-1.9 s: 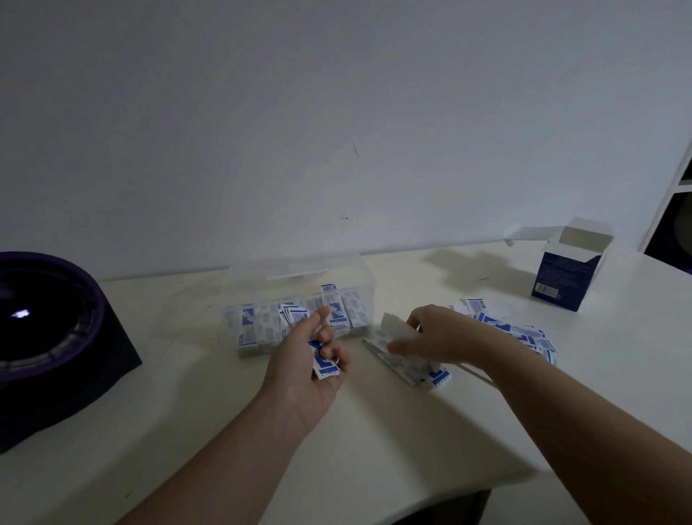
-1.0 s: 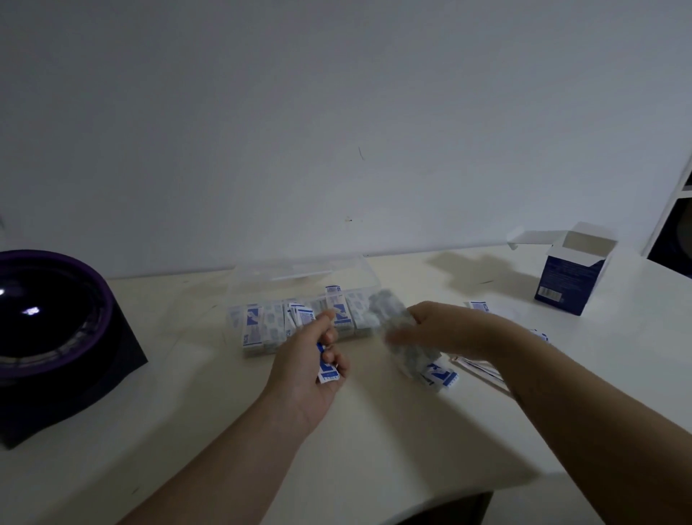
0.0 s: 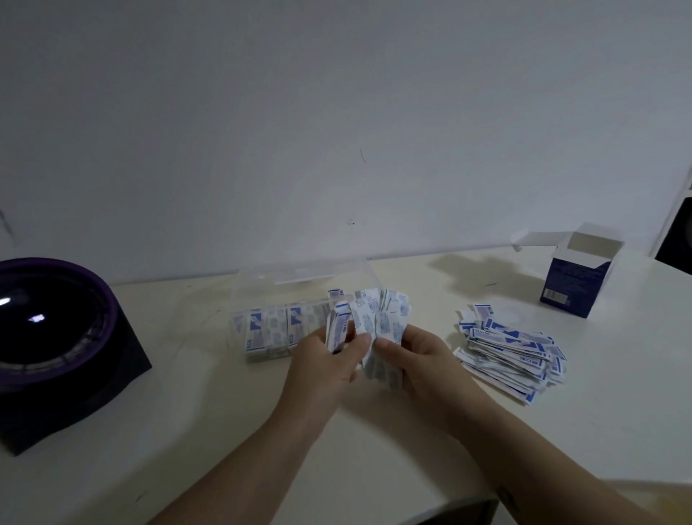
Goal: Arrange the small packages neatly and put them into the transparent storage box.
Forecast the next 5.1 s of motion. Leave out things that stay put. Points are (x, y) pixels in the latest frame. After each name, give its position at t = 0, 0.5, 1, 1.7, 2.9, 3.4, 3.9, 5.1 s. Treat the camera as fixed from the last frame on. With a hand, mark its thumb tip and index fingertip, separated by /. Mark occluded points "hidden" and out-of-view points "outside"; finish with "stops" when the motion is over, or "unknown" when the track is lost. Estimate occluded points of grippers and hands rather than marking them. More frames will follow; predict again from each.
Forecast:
stack of blue-and-white bandage packets: (337, 333) (328, 332) (342, 330) (343, 346) (363, 351) (346, 342) (343, 342) (338, 352)
stack of pale patterned bandage packets: (384, 336) (380, 345) (414, 333) (395, 346) (455, 311) (455, 299) (447, 351) (441, 339)
left hand: (365, 333)/(362, 345) (374, 330)/(371, 330) (343, 339)/(362, 308) (365, 332)/(372, 317) (377, 348)/(381, 357) (362, 342)/(374, 346) (360, 340)/(373, 345) (360, 329)/(354, 329)
right hand: (377, 339)/(361, 333) (374, 340)/(354, 328) (413, 343)/(395, 323) (389, 328)/(372, 336) (438, 304)/(428, 301) (437, 283)/(429, 284) (422, 380)/(445, 356) (421, 368)/(441, 352)

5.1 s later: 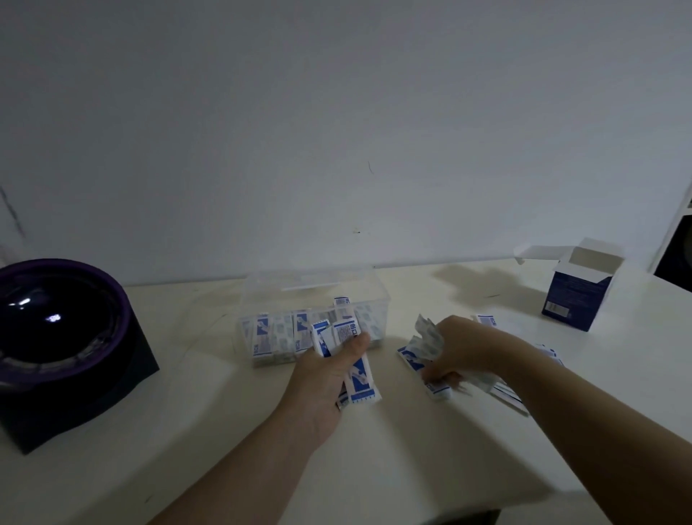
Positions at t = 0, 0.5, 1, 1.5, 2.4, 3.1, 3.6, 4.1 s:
stack of blue-and-white bandage packets: (346, 359) (341, 362) (341, 353) (337, 350) (338, 336) (338, 335) (330, 338) (335, 344)
stack of pale patterned bandage packets: (446, 349) (412, 358) (379, 343) (394, 351) (381, 348) (374, 349) (366, 344) (362, 349)
left hand: (367, 337)/(362, 337) (359, 336)/(360, 330) (361, 325)/(368, 329) (368, 343)/(369, 344) (373, 335)/(362, 350) (360, 334)/(358, 349) (356, 342)/(352, 347) (355, 340)/(357, 350)
right hand: (426, 377)/(446, 361) (374, 368)/(385, 369) (368, 360)/(376, 367) (355, 331)/(362, 330) (348, 349)/(355, 337) (364, 366)/(361, 350) (355, 356)/(368, 293) (364, 347)/(354, 299)

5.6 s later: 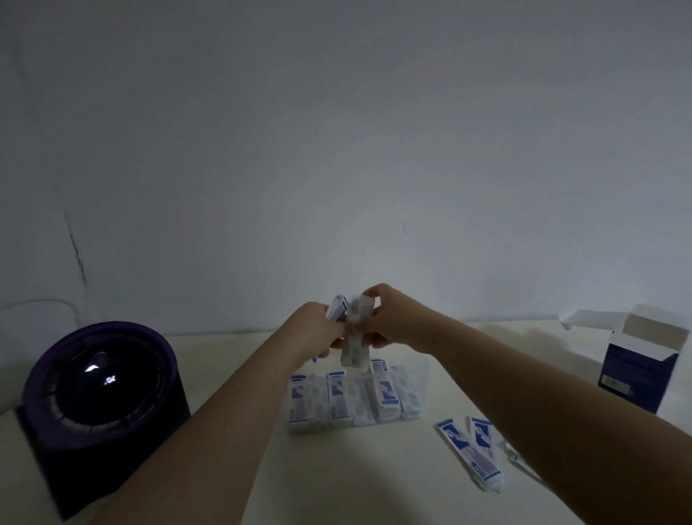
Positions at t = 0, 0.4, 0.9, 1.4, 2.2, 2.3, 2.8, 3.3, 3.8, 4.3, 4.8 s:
stack of blue-and-white bandage packets: (336, 311) (337, 332) (338, 345) (344, 352) (346, 353) (347, 353) (310, 311) (327, 313) (324, 307) (340, 343) (340, 387)
stack of pale patterned bandage packets: (357, 330) (352, 362) (352, 377) (359, 387) (363, 392) stops
left hand: (350, 323)/(345, 327) (350, 365)/(333, 368) (352, 372)/(332, 370) (348, 370)/(329, 371) (346, 368)/(329, 362) (347, 369)/(330, 363) (326, 293)/(335, 298) (349, 303)/(362, 312) (347, 323)/(352, 325) (316, 325)/(323, 319) (321, 360)/(323, 368)
right hand: (351, 322)/(354, 309) (358, 366)/(354, 355) (354, 372)/(355, 360) (359, 357)/(361, 336) (373, 365)/(367, 356) (372, 370)/(367, 361) (349, 329)/(336, 294) (317, 366)/(311, 251) (334, 300)/(318, 286) (347, 331)/(344, 330) (338, 370)/(342, 371)

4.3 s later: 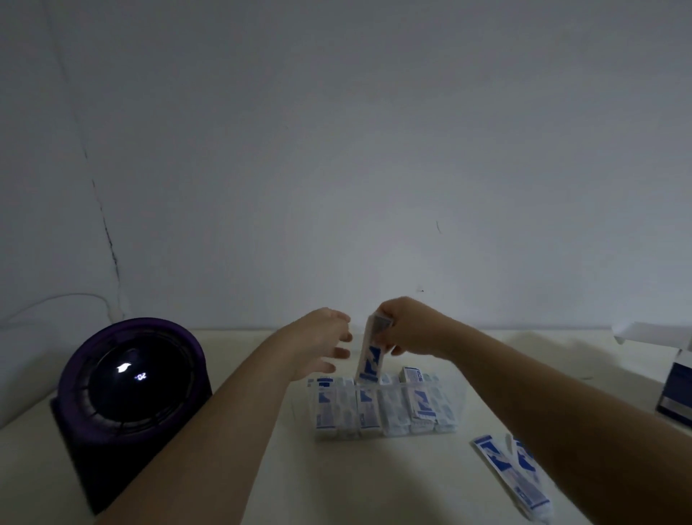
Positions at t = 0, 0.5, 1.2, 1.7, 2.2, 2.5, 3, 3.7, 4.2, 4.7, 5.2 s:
stack of blue-and-white bandage packets: (373, 350) (370, 395) stops
small bunch of blue-and-white bandage packets: (514, 474) (514, 474) (514, 474) (514, 474) (506, 467) (486, 435) (488, 437) (472, 449) (462, 453) (455, 460) (448, 457)
left hand: (347, 328)/(352, 322) (350, 365)/(351, 373) (356, 347)/(361, 352) (459, 428)/(473, 422) (444, 443)/(454, 437) (482, 438)/(505, 451) (456, 436)/(463, 428) (470, 443)/(474, 425) (474, 446)/(479, 428) (456, 414)/(486, 434) (450, 406)/(477, 419)
right hand: (378, 336)/(375, 334) (366, 376)/(369, 377) (387, 331)/(389, 319) (506, 489)/(510, 422) (499, 480)/(482, 426) (476, 436)/(456, 416) (495, 439)/(478, 426) (485, 447)/(479, 434) (474, 457)/(468, 449) (477, 462)/(461, 454) (455, 446)/(462, 438)

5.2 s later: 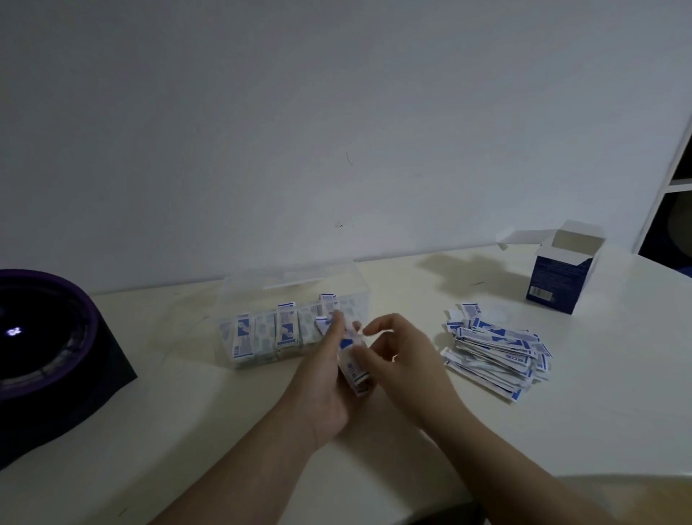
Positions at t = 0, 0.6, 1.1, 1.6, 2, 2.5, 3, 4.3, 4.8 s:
small bunch of blue-and-white bandage packets: (346, 354) (345, 363) (333, 359) (336, 355) (340, 336) (335, 346) (334, 345) (304, 335) (321, 351)
handful of blue-and-white bandage packets: (501, 346) (492, 348) (421, 330) (443, 308) (390, 327) (400, 329) (387, 335) (334, 318) (331, 323)
left hand: (348, 313)/(375, 321) (357, 336)/(372, 333) (345, 331)/(358, 329) (356, 333)/(366, 328) (371, 332)/(375, 332) (371, 335)/(369, 326) (363, 330)/(369, 335) (341, 327)/(344, 319) (320, 319)/(350, 322)
right hand: (352, 344)/(357, 336) (477, 361)/(484, 342) (408, 326)/(418, 335) (435, 304)/(429, 317) (387, 323)/(371, 325) (391, 323)/(378, 315) (392, 334)/(372, 331) (337, 324)/(322, 327) (335, 326)/(321, 328)

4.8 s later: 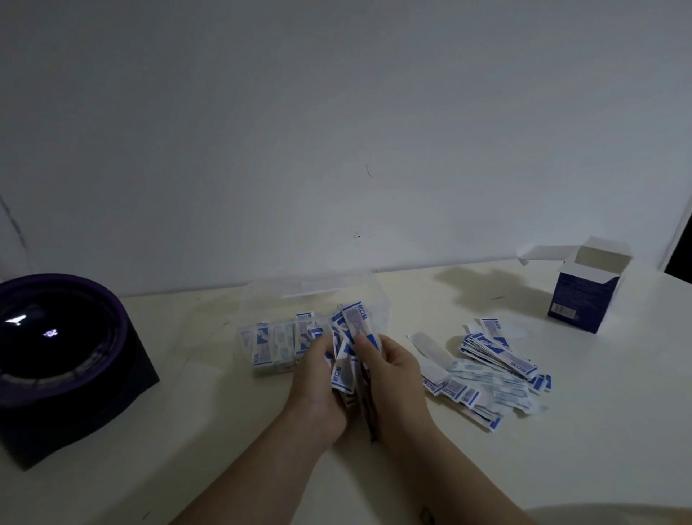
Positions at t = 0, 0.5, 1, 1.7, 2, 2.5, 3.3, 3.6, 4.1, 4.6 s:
small bunch of blue-and-white bandage packets: (341, 363) (324, 341) (329, 352) (342, 345) (306, 321) (304, 307) (303, 306) (344, 337) (368, 352) (321, 330)
handful of blue-and-white bandage packets: (354, 336) (330, 338) (329, 352) (342, 345) (306, 321) (304, 307) (303, 306) (344, 337) (368, 352) (321, 330)
left hand: (339, 330)/(369, 334) (351, 335)/(370, 336) (346, 339)/(348, 326) (355, 316)/(374, 314) (313, 289)/(327, 287) (315, 283)/(331, 280) (323, 290)/(326, 298) (363, 300)/(381, 330) (393, 340)/(422, 344) (336, 298)/(343, 301)
right hand: (354, 338)/(341, 340) (353, 342)/(349, 314) (366, 381)/(365, 366) (343, 333)/(354, 339) (357, 406)/(354, 362) (361, 411)/(366, 383) (382, 363)/(378, 355) (367, 351)/(365, 345) (354, 426)/(322, 313) (414, 292)/(417, 292)

